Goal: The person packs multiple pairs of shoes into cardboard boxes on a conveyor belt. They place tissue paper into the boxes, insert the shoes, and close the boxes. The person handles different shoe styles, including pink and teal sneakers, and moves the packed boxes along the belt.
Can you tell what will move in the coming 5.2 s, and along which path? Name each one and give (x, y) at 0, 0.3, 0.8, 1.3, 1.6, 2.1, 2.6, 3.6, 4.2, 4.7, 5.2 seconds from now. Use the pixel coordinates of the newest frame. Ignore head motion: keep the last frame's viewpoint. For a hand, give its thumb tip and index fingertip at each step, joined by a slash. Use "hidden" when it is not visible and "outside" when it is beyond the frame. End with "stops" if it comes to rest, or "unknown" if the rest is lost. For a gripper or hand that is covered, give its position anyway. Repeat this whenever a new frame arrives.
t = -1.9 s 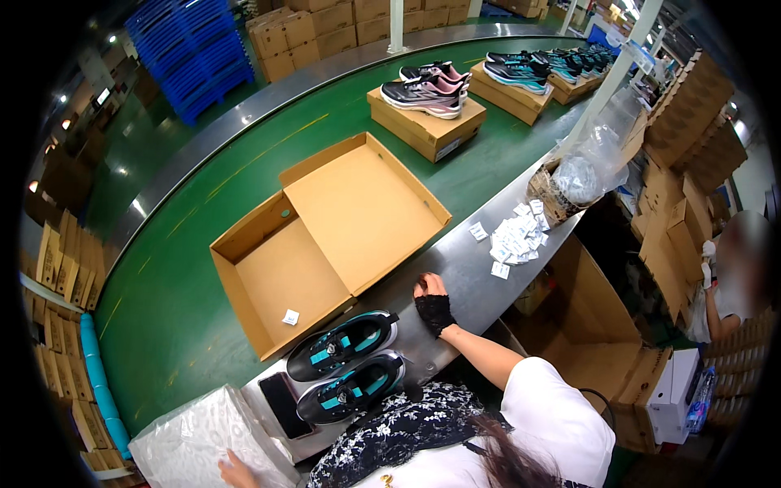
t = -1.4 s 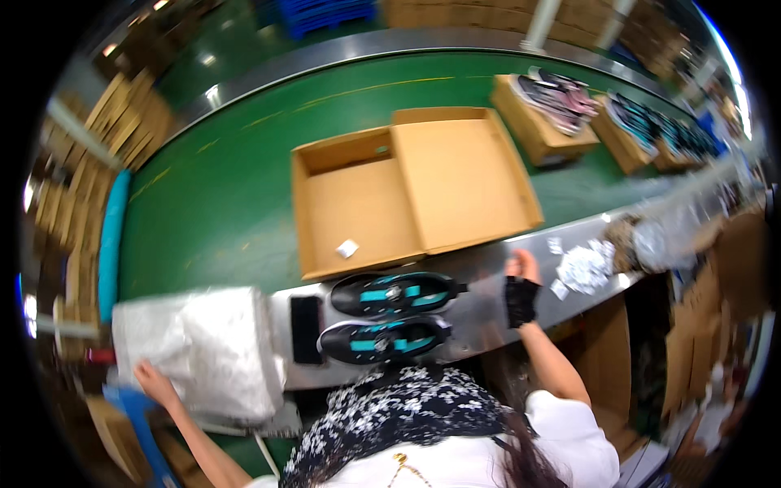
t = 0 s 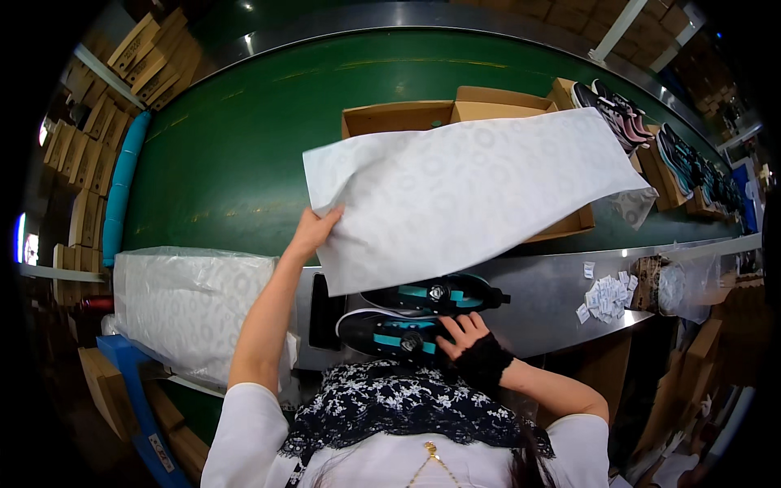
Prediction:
brown cardboard shoebox: (454, 120) (454, 120) (454, 120) (454, 120) (454, 120) (454, 120) (438, 172) (392, 175) (425, 245) (430, 250) (236, 416)
patterned white tissue sheet: (458, 195) (437, 165) (431, 157) (430, 176) (440, 164) (440, 164) (440, 164) hidden hidden hidden hidden
black and teal sneaker: (397, 335) (342, 277) hidden hidden hidden hidden hidden hidden hidden hidden hidden
black and teal sneaker: (433, 294) (433, 294) (433, 294) (433, 294) (430, 293) (387, 202) (409, 184) hidden hidden hidden hidden
left hand: (343, 208)/(338, 206) (287, 181)/(279, 176) (362, 147)/(374, 151) (395, 250)/(384, 223) (407, 317)/(405, 266) (371, 246)/(353, 213) (413, 200)/(416, 214) (319, 170)/(347, 171) (373, 279)/(376, 261) (349, 257)/(372, 253) (203, 426)/(204, 401)
right hand: (450, 350)/(449, 337) (434, 327)/(441, 309) (374, 239)/(375, 225) (540, 256)/(544, 244) (491, 289)/(485, 285) (460, 273)/(445, 258) (484, 243)/(485, 235) (475, 206)/(447, 169) (429, 321)/(421, 303) (496, 298)/(507, 272) (502, 193)/(503, 201)

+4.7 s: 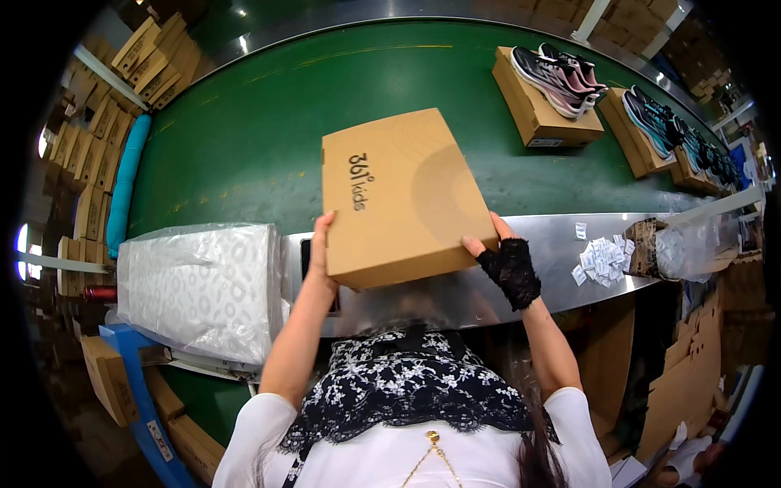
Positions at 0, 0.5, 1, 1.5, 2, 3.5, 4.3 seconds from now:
brown cardboard shoebox: (403, 198) (198, 335) (176, 401) stops
brown cardboard shoebox: (543, 105) (543, 105) (528, 118) (468, 149) stops
black and pink sneaker: (547, 83) (547, 83) (547, 83) (462, 133) (416, 286) (416, 304) (416, 304)
black and pink sneaker: (571, 70) (571, 70) (571, 70) (508, 117) (436, 222) (427, 259) (427, 259)
left hand: (332, 213)/(354, 212) (194, 391)/(197, 368) (221, 378)/(228, 366) (324, 255)/(322, 248) (410, 205)/(402, 189) (368, 211)/(353, 189) (197, 306)/(198, 313)
right hand: (468, 238)/(480, 218) (479, 158)/(482, 168) (513, 135)/(512, 146) (488, 179)/(492, 143) (452, 281)/(460, 244) (558, 237)/(563, 235) (427, 224)/(425, 209)

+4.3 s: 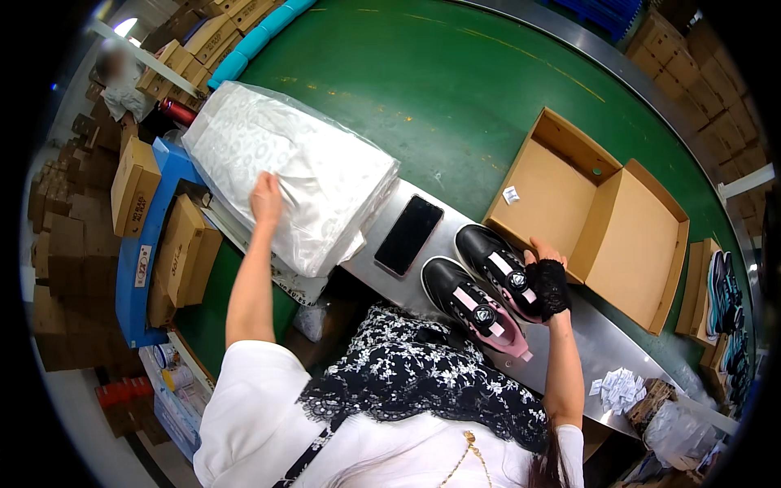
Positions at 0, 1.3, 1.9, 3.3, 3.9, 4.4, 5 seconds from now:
black and pink sneaker: (475, 307) (475, 307) (475, 307) (572, 198) hidden hidden hidden
black and pink sneaker: (503, 271) (503, 271) (503, 271) (503, 271) (503, 271) (510, 268) (525, 180)
patterned white tissue sheet: (290, 171) (598, 250) (635, 201) (601, 207) (581, 218) (571, 197) (571, 197)
left hand: (274, 174)/(271, 180) (593, 190)/(643, 151) (567, 85)/(583, 86) (502, 111)/(512, 128) (533, 228)/(544, 194) (491, 291)/(525, 238) (534, 182)/(510, 183)
right hand: (528, 254)/(534, 241) (684, 373)/(680, 372) (687, 371)/(680, 362) (567, 211)/(575, 228) (591, 304)/(612, 296) (532, 315)/(540, 304) (524, 322)/(541, 307)

